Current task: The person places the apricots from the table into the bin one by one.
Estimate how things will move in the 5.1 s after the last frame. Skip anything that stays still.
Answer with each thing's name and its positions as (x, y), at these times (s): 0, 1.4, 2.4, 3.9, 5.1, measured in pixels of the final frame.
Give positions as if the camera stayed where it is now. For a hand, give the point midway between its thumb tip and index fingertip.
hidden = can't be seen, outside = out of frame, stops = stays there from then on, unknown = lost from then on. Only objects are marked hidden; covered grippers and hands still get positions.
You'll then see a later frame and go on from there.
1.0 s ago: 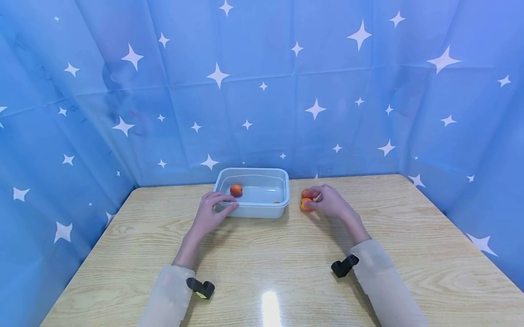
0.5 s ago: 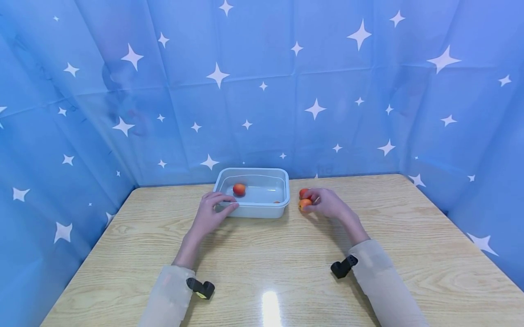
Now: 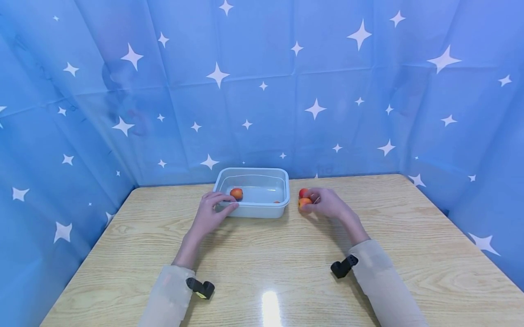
orange apricot: (305, 204) (303, 186) (289, 182) (262, 200) (262, 200)
right hand: (310, 204) (308, 185) (293, 183) (282, 194) (292, 188)

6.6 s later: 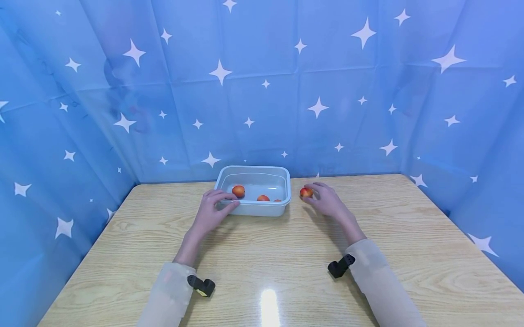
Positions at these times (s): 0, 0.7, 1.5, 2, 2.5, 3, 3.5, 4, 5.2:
red-orange apricot: (306, 193) (309, 197) (308, 195) (307, 186) (303, 181) (296, 180) (289, 180) (284, 181) (275, 194)
right hand: (311, 192) (312, 197) (311, 195) (310, 186) (306, 181) (299, 180) (292, 180) (286, 182) (278, 189)

